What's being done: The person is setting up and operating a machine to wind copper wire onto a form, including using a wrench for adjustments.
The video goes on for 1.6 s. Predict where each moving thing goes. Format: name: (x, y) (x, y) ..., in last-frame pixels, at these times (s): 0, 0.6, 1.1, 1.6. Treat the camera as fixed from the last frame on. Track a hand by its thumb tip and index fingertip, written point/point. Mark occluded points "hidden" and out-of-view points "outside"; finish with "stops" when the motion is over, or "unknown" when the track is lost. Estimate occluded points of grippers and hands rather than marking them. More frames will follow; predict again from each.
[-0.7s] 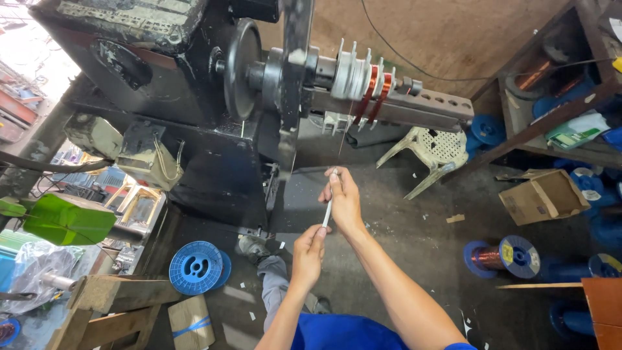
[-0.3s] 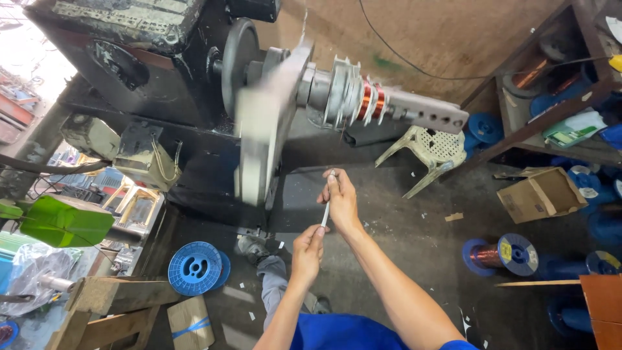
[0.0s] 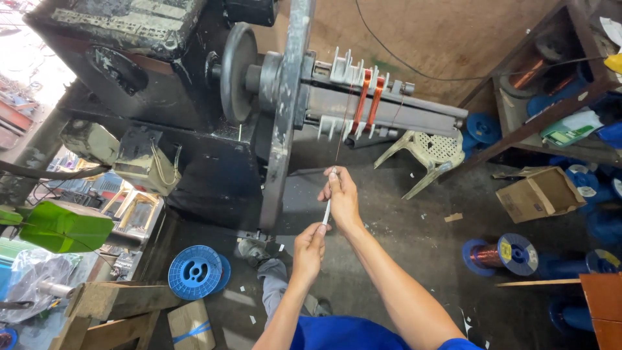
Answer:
right hand: (334, 175)/(324, 173) (331, 183)/(322, 181) stops

